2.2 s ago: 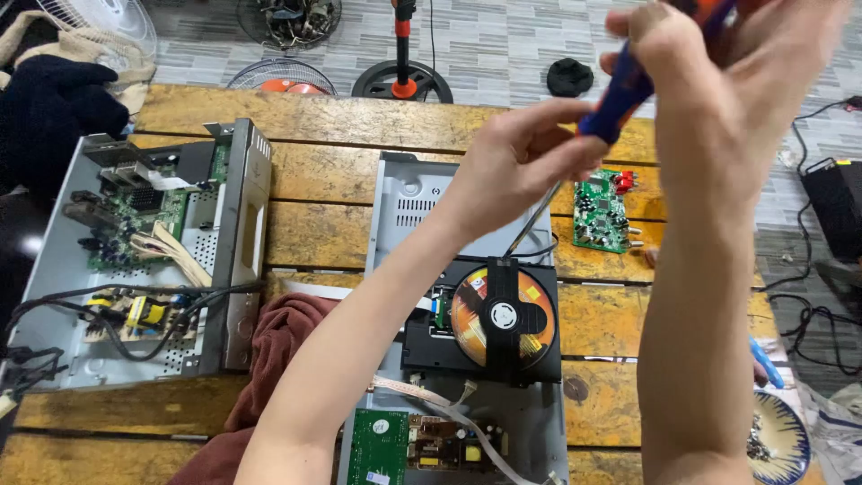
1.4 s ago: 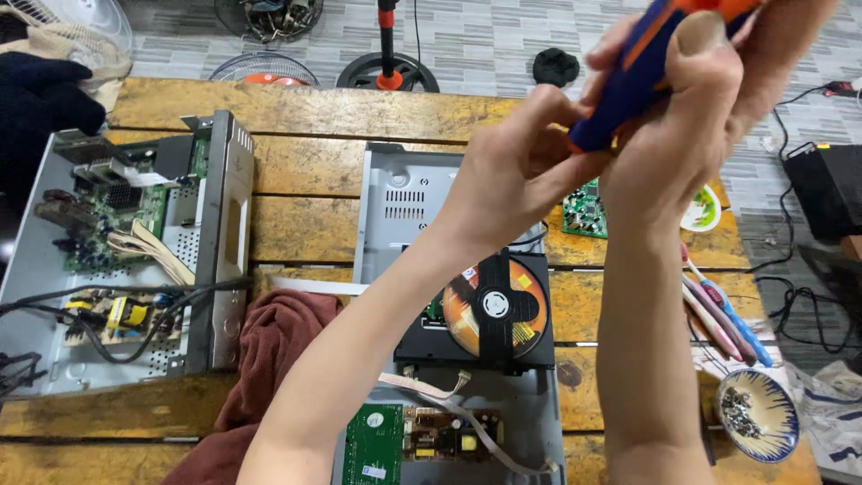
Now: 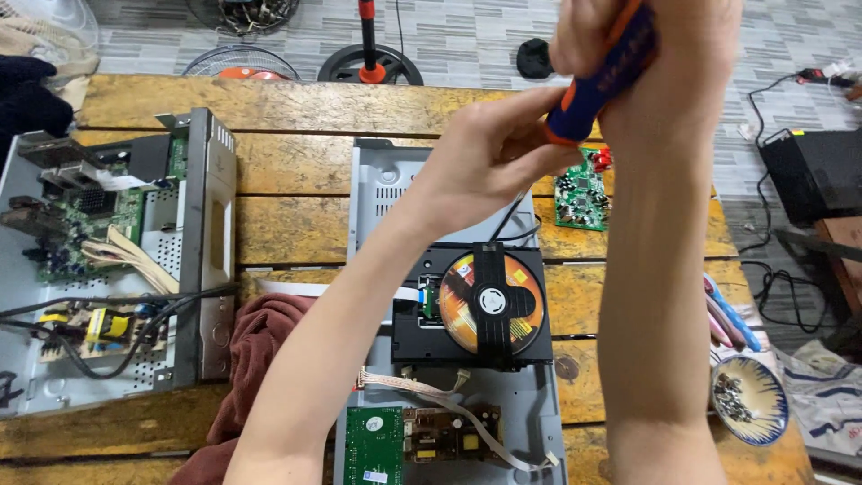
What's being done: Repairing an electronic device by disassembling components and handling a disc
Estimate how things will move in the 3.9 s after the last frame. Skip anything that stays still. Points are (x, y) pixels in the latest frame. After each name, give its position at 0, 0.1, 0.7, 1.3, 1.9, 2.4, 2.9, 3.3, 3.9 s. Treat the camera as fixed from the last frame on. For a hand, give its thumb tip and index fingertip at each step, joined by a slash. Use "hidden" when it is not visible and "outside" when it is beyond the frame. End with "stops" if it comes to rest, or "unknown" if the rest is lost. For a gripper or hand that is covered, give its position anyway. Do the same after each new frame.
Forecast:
blue and orange screwdriver: (576, 113) (579, 112) (596, 106) (576, 121) (664, 140) (655, 137) (651, 130) (650, 134) (628, 80)
left hand: (577, 162)/(590, 99) (581, 152)/(598, 89) (567, 155)/(582, 138) (577, 169)/(581, 151) (481, 348)/(473, 268) (479, 347)/(473, 268) (478, 345)/(473, 267) (481, 345)/(475, 267) (532, 172)/(538, 135)
right hand: outside/(614, 39) outside outside/(646, 7) (597, 15)/(581, 84) (766, 73)/(707, 71) (751, 68)/(709, 50) (734, 57)/(706, 44) (730, 60)/(700, 46) (737, 56)/(609, 50)

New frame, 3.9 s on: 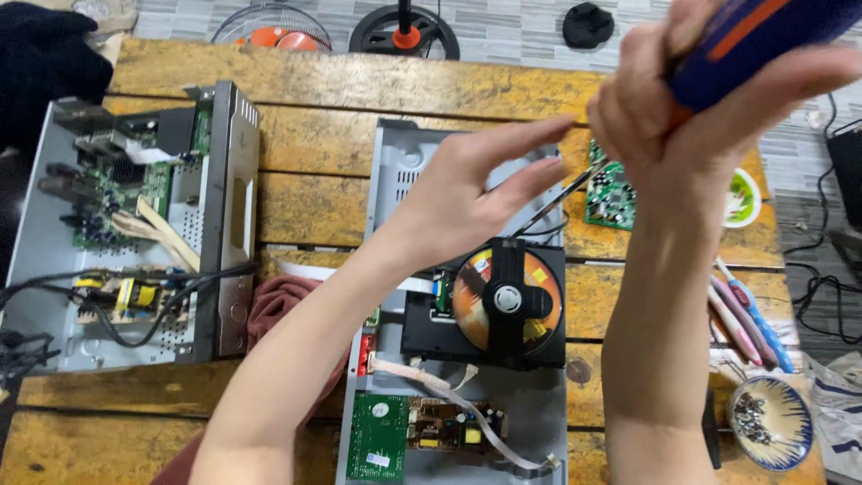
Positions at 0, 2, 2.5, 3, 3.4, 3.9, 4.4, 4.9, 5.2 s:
blue and orange screwdriver: (687, 92) (638, 97) (614, 97) (614, 96) (647, 119) (641, 87) (633, 86) (647, 98) (663, 138)
left hand: (565, 177)/(576, 134) (622, 105)/(655, 75) (630, 144)/(632, 105) (625, 148)/(644, 94) (638, 167)/(658, 84) (630, 131)/(629, 83) (617, 136)/(629, 113) (649, 155)/(666, 96) (681, 189)/(671, 137)

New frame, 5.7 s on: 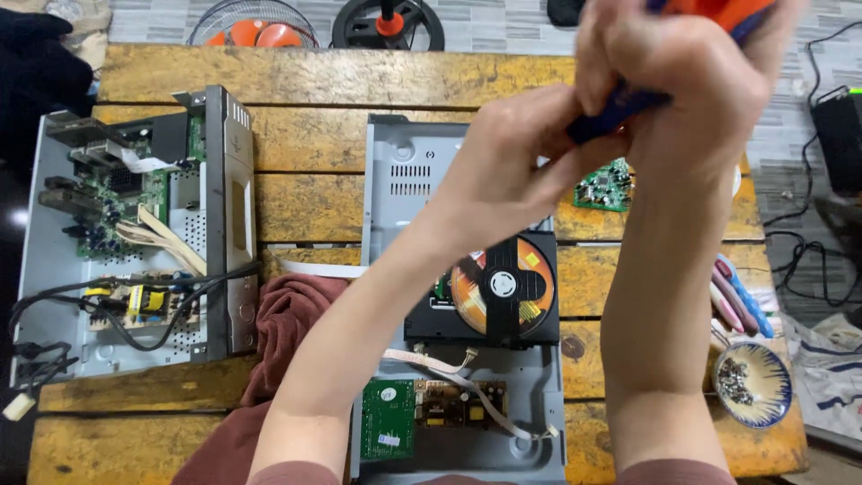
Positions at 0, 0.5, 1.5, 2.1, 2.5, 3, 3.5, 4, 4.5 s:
blue and orange screwdriver: (598, 121) (605, 109) (584, 112) (632, 132) (613, 118) (591, 101) (603, 94) (640, 105) (641, 100)
left hand: (613, 147)/(595, 144) (607, 148)/(610, 105) (597, 153)/(588, 135) (604, 159)/(611, 166) (626, 166)/(605, 107) (632, 143)/(564, 112) (643, 128)/(605, 94) (637, 155)/(628, 87) (622, 121)/(643, 89)
right hand: (626, 37)/outside (633, 19)/outside outside/(636, 23) (827, 25)/(683, 80) outside/(667, 21) unknown

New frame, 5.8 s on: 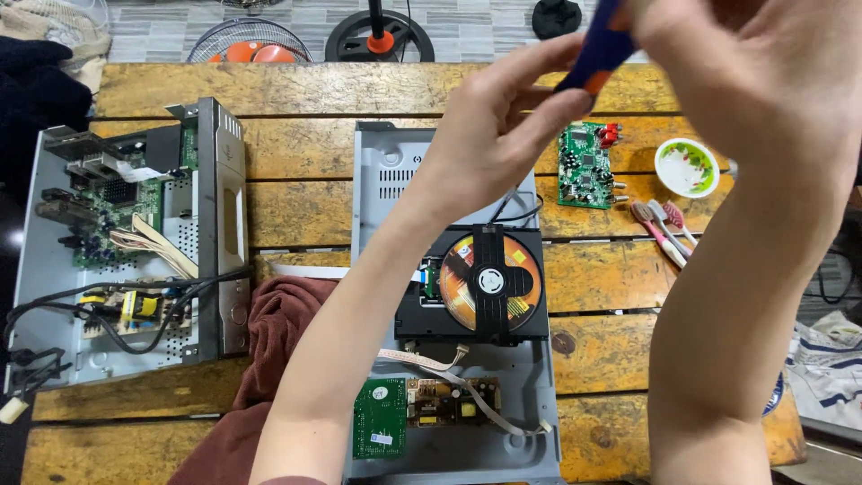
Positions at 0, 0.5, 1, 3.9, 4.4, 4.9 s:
blue and orange screwdriver: (587, 75) (582, 87) (591, 83) (566, 80) stops
left hand: (584, 103)/(589, 38) (583, 118)/(603, 52) (584, 109)/(592, 50) (576, 447)/(547, 410) (547, 101)/(569, 57) (573, 114)/(571, 64)

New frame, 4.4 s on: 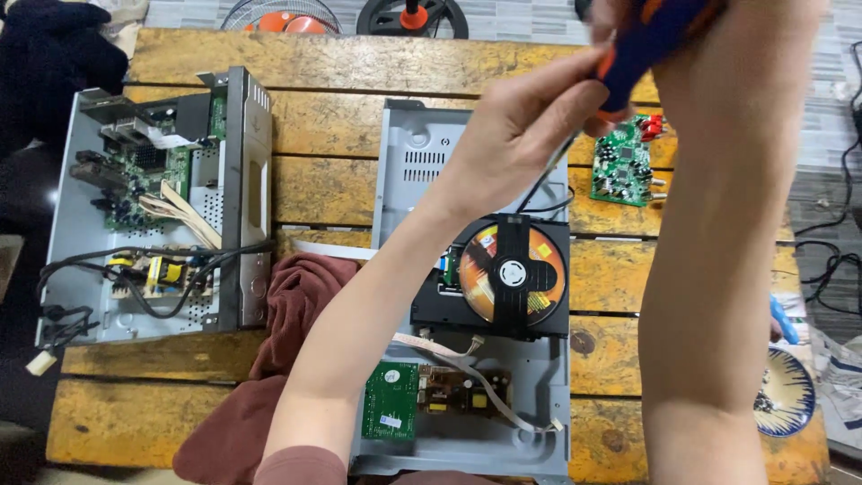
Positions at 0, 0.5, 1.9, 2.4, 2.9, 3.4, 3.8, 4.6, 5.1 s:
blue and orange screwdriver: (620, 75) (624, 77) (630, 78) (628, 81) (707, 112) (828, 255) outside (748, 136) (746, 131)
left hand: (593, 99)/(622, 50) (620, 115)/(624, 58) (613, 131)/(621, 119) (608, 142)/(605, 146) (514, 273)/(489, 230) (537, 248)/(495, 202) (526, 237)/(500, 233) (519, 281)/(503, 204) (517, 279)/(497, 210)
right hand: outside/(635, 23) outside outside outside outside/(772, 56) outside outside outside/(858, 80) outside/(851, 83)

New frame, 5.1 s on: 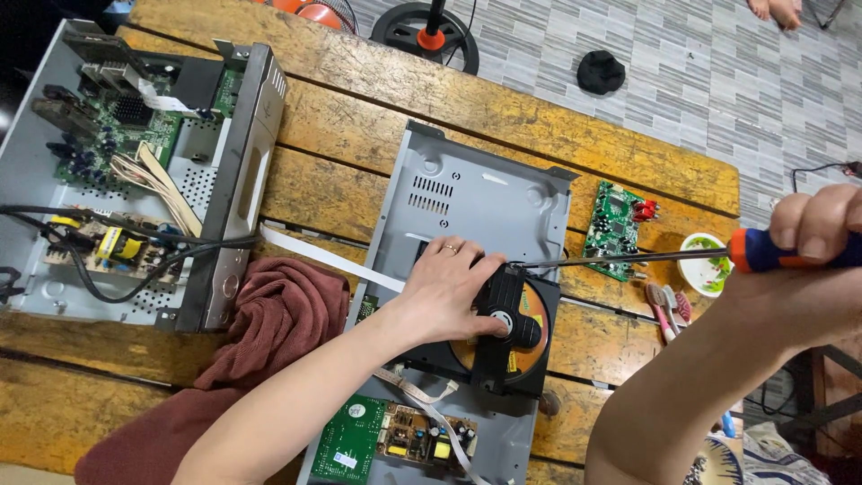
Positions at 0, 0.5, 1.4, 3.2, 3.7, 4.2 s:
blue and orange screwdriver: (757, 251) (752, 249) (713, 239) hidden (656, 225) hidden
right hand: outside/(857, 235) outside/(853, 225) outside/(793, 192) unknown

